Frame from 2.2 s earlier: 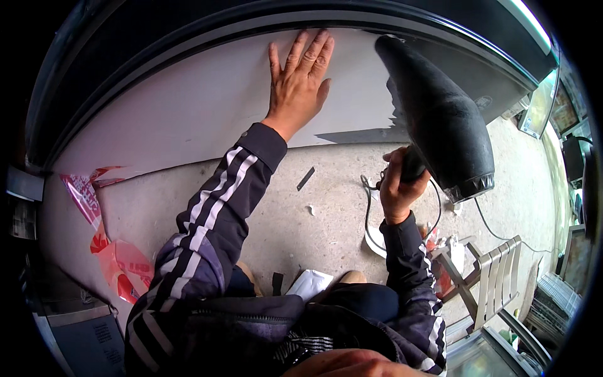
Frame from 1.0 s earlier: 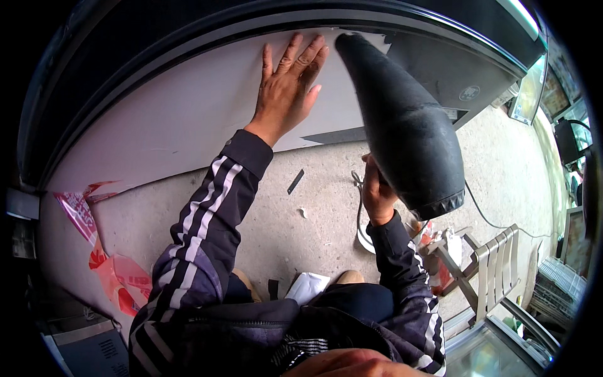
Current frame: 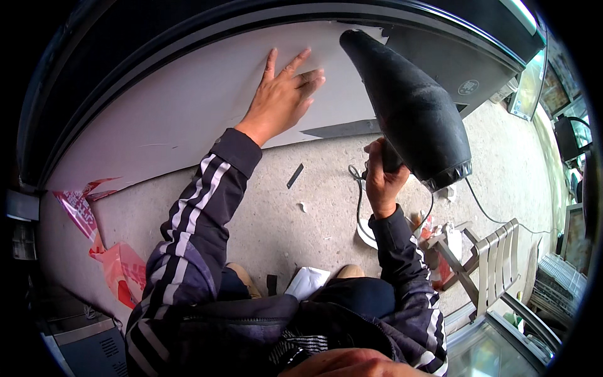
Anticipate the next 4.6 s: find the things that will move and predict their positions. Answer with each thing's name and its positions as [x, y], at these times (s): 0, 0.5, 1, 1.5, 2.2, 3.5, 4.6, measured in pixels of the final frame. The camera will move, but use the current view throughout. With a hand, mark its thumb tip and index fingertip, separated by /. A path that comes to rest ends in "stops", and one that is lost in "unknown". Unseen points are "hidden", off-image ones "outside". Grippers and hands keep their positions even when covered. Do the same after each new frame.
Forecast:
black hair dryer: [415, 111] [423, 115] [429, 115] [418, 113] [439, 118] [417, 128] [425, 128]
left hand: [308, 97]/[327, 77] [300, 88]/[316, 66] [300, 91]/[315, 70] [299, 93]/[313, 74] [299, 88]/[313, 60] [296, 86]/[311, 55] [299, 95]/[318, 70]
right hand: [374, 146]/[383, 140] [381, 147]/[397, 139] [383, 148]/[400, 138] [373, 149]/[388, 138] [389, 147]/[406, 139] [381, 158]/[389, 153] [384, 156]/[386, 153]

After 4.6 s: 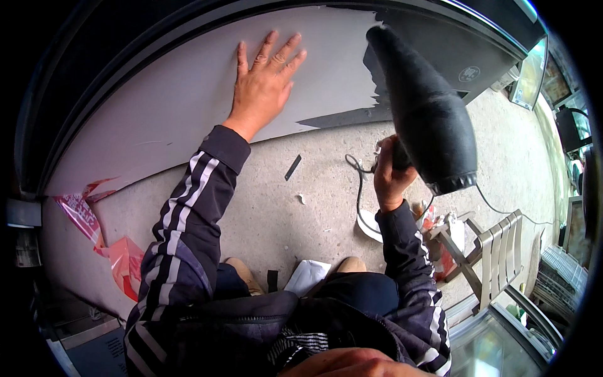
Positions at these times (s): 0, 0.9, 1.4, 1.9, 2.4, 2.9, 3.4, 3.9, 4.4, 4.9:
black hair dryer: [427, 113] [419, 121] [427, 118] [423, 120] [425, 125] [424, 122] [416, 111] [408, 116] [398, 121] [379, 130]
left hand: [289, 81]/[308, 54] [265, 54]/[271, 31] unknown
right hand: [383, 144]/[385, 141] [380, 151]/[383, 148] [386, 152]/[392, 150] [385, 158]/[393, 153] [391, 163]/[392, 162] [388, 156]/[390, 156] [379, 146]/[383, 142] [372, 150]/[374, 146] [362, 153]/[363, 145] [349, 159]/[349, 154]

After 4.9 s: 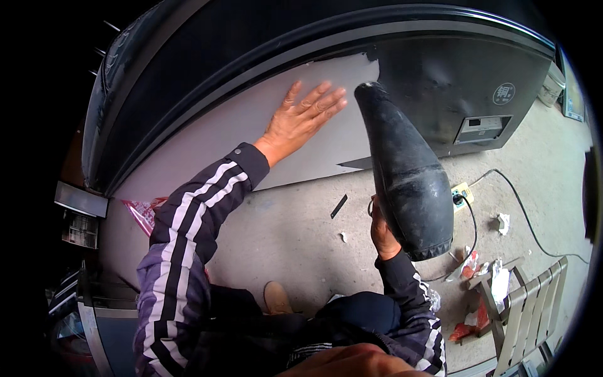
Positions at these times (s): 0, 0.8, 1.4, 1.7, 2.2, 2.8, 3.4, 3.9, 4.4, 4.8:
black hair dryer: [409, 172] [403, 148] [416, 150] [359, 168] [382, 169] [396, 166] [410, 167] [408, 160] [381, 165] [364, 179]
left hand: [319, 118]/[345, 100] [281, 128]/[276, 94] [289, 128]/[282, 95] [294, 131]/[290, 98] [295, 130]/[292, 98] [307, 139]/[310, 108] [314, 154]/[325, 126] [311, 156]/[323, 130] [310, 155]/[319, 130] [307, 155]/[313, 131]
right hand: [376, 203]/[377, 198] [413, 191]/[395, 166] [408, 197]/[395, 178] [400, 193]/[383, 172] [375, 209]/[384, 184] [372, 207]/[377, 193] [379, 205]/[384, 196] [382, 203]/[384, 188] [367, 210]/[374, 193] [360, 210]/[369, 197]

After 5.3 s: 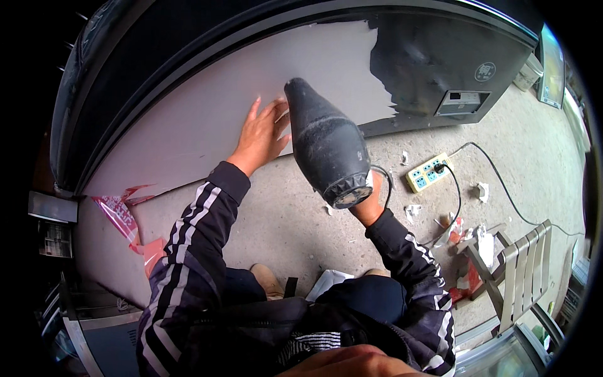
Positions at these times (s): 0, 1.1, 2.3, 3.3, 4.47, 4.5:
black hair dryer: [327, 142] [349, 149] [397, 147] [373, 147] [389, 144] [393, 146]
right hand: [334, 179]/[343, 158] [348, 182]/[358, 167] [373, 179]/[378, 170] [359, 186]/[364, 169] [371, 183]/[377, 171] [373, 182]/[380, 171]

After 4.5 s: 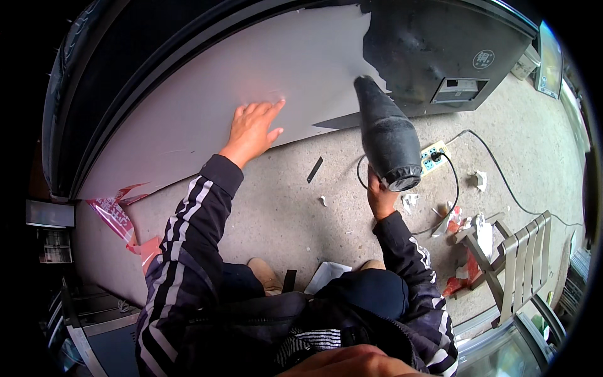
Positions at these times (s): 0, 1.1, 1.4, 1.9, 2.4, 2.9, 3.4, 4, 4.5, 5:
black hair dryer: [388, 134] [385, 141] [371, 143] [345, 151] [389, 143] [404, 141] [406, 144] [400, 148] [347, 157] [357, 156]
right hand: [369, 171]/[375, 160] [369, 176]/[376, 164] [359, 183]/[368, 167] [349, 184]/[356, 171] [373, 177]/[380, 168] [385, 170]/[392, 163] [388, 172]/[396, 166] [383, 176]/[392, 169] [354, 190]/[362, 175] [358, 190]/[363, 177]

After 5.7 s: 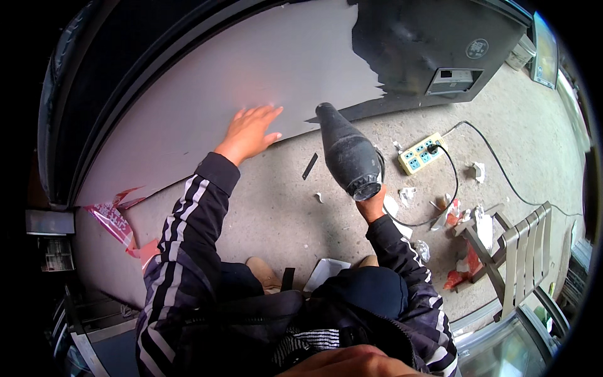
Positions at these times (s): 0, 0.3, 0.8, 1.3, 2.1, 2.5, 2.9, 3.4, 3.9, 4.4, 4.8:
black hair dryer: [350, 152] [391, 137] [385, 139] [383, 139] [367, 111] [329, 104] [331, 120] [337, 151] [327, 162] [327, 158] [366, 153]
left hand: [276, 134]/[278, 108] [276, 124]/[281, 103] [284, 122]/[295, 101] [284, 120]/[295, 99] [278, 117]/[285, 95] [273, 115]/[276, 92] [274, 116]/[276, 99] [300, 117]/[314, 139] [322, 141]/[329, 156] [326, 139]/[333, 152] [377, 146]/[366, 148]
right hand: [353, 184]/[363, 169] [371, 170]/[380, 161] [369, 171]/[379, 161] [371, 174]/[377, 165] [352, 159]/[358, 142] [335, 146]/[343, 126] [333, 152]/[341, 136] [343, 179]/[349, 164] [344, 190]/[348, 172] [340, 186]/[348, 167] [364, 183]/[371, 171]

